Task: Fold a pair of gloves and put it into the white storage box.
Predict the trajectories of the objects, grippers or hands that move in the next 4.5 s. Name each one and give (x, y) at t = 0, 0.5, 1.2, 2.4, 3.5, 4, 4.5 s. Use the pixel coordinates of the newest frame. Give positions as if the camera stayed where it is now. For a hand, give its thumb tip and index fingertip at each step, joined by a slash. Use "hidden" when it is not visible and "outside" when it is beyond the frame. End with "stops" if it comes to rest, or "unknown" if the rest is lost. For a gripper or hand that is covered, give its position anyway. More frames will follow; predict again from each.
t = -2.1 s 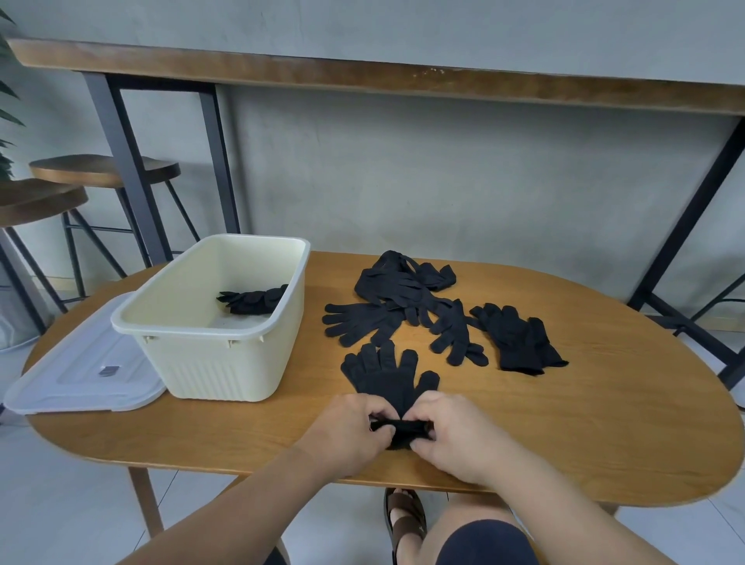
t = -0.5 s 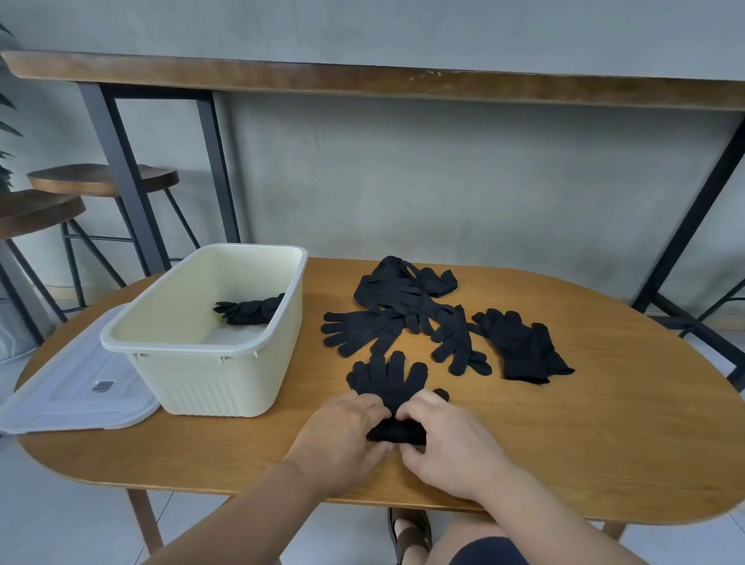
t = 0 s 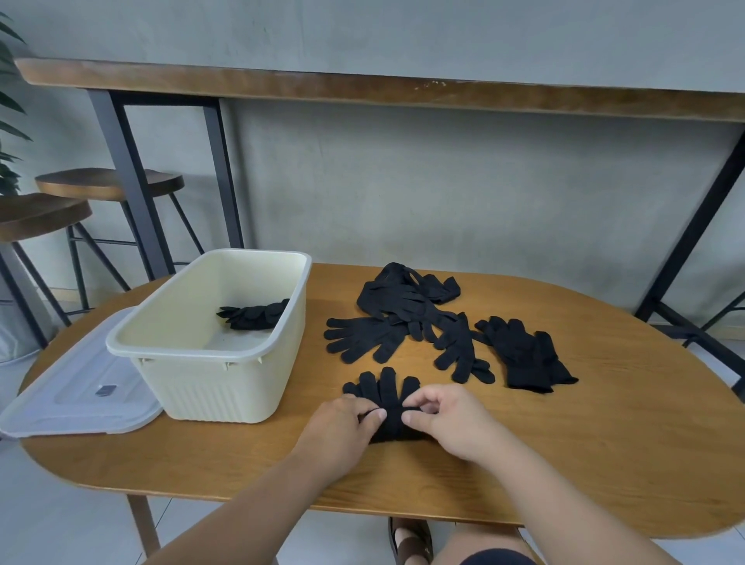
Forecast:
pair of black gloves: (390, 410) (391, 414) (391, 412) (386, 396) (250, 335) (249, 329) (247, 323)
left hand: (385, 405)/(388, 405) (383, 398)/(382, 401) (381, 400)/(381, 394) (363, 397)/(364, 391) (236, 314)/(238, 312) unknown
right hand: (402, 413)/(399, 402) (397, 405)/(403, 409) (402, 404)/(392, 403) (381, 398)/(384, 399) (263, 322)/(264, 322) unknown

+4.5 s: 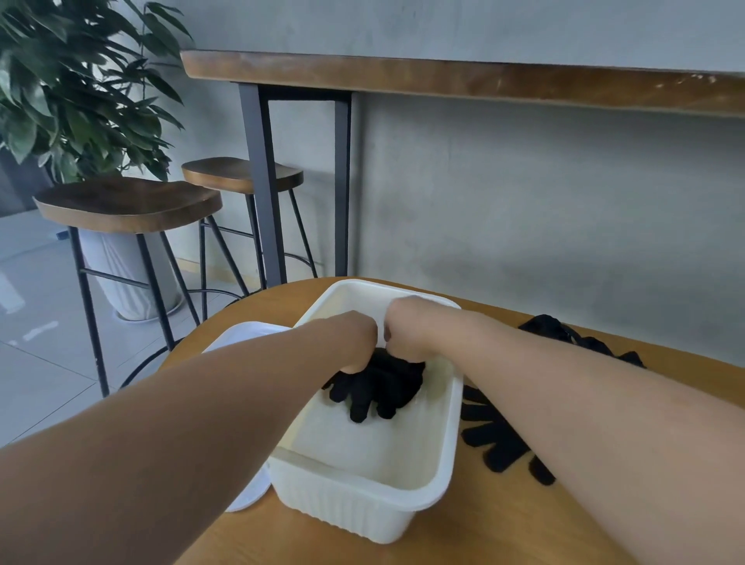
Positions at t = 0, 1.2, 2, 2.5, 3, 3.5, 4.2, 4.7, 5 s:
pair of black gloves: (375, 387) (355, 401) stops
black knit glove: (710, 520) (710, 520) (705, 504) (743, 479) outside outside outside stops
left hand: (350, 352)/(346, 355) (607, 438)/(592, 446) (685, 463)/(679, 464) (717, 425)/outside (739, 421)/(743, 406) (579, 557)/outside outside outside outside
right hand: (396, 342)/(397, 347) (668, 432)/(680, 466) (729, 469)/(698, 458) outside outside/(735, 408) outside outside outside outside

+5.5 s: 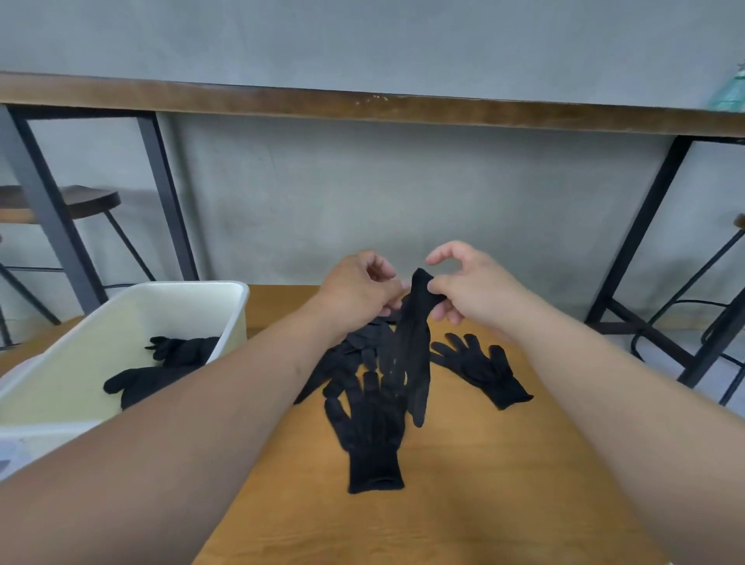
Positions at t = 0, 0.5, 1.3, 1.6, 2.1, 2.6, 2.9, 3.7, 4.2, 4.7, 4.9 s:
black knit glove: (372, 431) (372, 431) (372, 431) (372, 431) (372, 431) (372, 431) (372, 439) (365, 440) (360, 441) (378, 442) (386, 451)
black knit glove: (411, 341) (353, 346) (369, 409) (368, 413) (371, 421) (377, 422) (380, 421) (379, 421) (378, 424) (386, 430) (391, 443)
left hand: (408, 281)/(397, 280) (387, 294)/(388, 295) (351, 447)/(368, 441) (362, 473)/(364, 438) (363, 474)/(363, 440) (316, 410)/(322, 396) (339, 412)/(338, 415) unknown
right hand: (434, 284)/(424, 268) (391, 305)/(388, 303) (384, 442)/(371, 432) (362, 455)/(350, 431) (363, 462)/(357, 461) (365, 465)/(354, 454) (368, 462)/(359, 453) (347, 465)/(342, 446) (334, 490)/(336, 458) (375, 493)/(362, 489) (418, 411)/(417, 422)

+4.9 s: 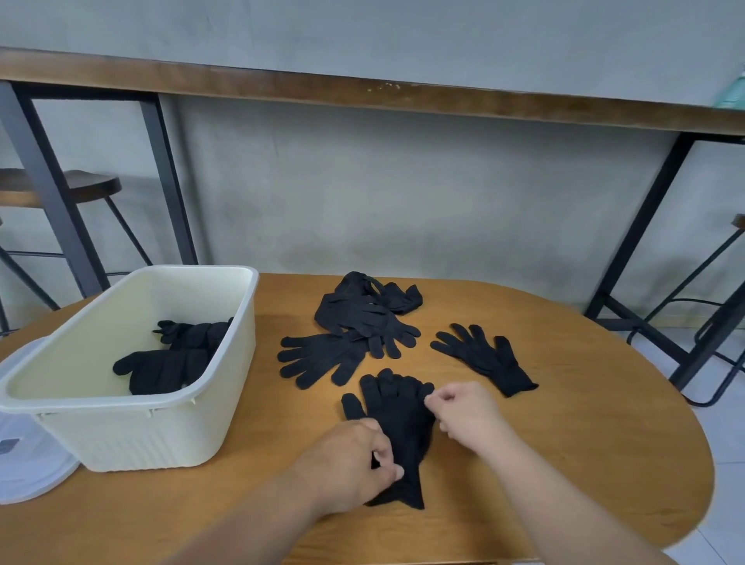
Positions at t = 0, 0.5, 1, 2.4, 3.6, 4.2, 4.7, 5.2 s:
left hand: (407, 464)/(393, 470) (419, 475)/(412, 435) (419, 478)/(412, 434) (417, 479)/(410, 431) (411, 486)/(411, 446) (408, 474)/(415, 474) (409, 498)/(415, 469) (398, 501)/(405, 482)
right hand: (428, 396)/(426, 407) (436, 388)/(443, 400) (421, 373)/(419, 383) (372, 373)/(376, 377) (444, 374)/(442, 373) (421, 420)/(430, 431) (426, 432)/(430, 449) (417, 424)/(414, 429)

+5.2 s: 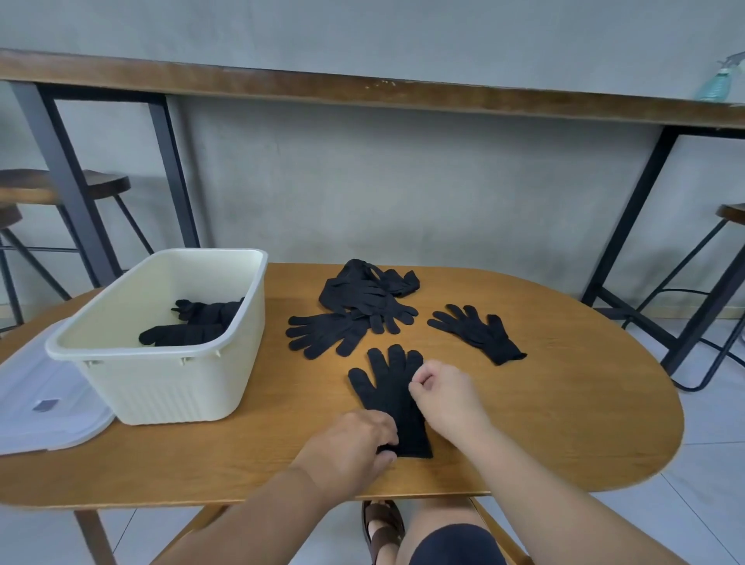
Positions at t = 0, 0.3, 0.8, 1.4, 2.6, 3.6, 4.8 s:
black knit glove: (396, 400) (396, 400) (400, 397) (400, 393) (399, 386) (405, 388) (411, 385)
black knit glove: (396, 394) (401, 395) (401, 394) (401, 389) (399, 382) (405, 385) (411, 383)
left hand: (398, 445)/(405, 431) (396, 438)/(407, 428) (406, 448)/(405, 429) (394, 408)/(403, 411) (403, 412)/(406, 387) (401, 368)/(402, 372) (398, 361)/(393, 370)
right hand: (415, 383)/(412, 386) (419, 411)/(409, 417) (409, 430)/(394, 422) (408, 415)/(399, 414) (406, 414)/(394, 388) (408, 377)/(400, 379) (405, 383)/(394, 360)

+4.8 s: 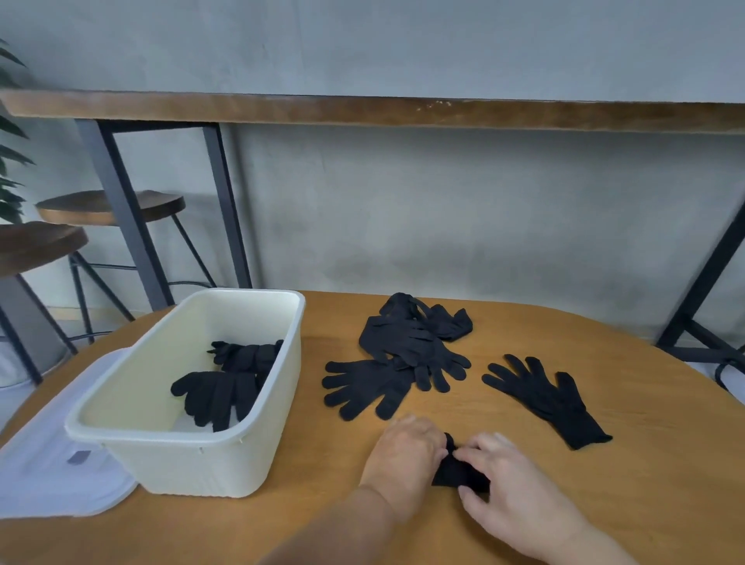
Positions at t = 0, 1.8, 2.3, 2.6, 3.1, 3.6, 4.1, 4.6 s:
black knit glove: (456, 468) hidden hidden hidden (218, 383) stops
black knit glove: (456, 466) hidden hidden hidden (219, 380) stops
black knit glove: (549, 401) (549, 401) (549, 401) (549, 401) (549, 401) (549, 401) (549, 401) (519, 392)

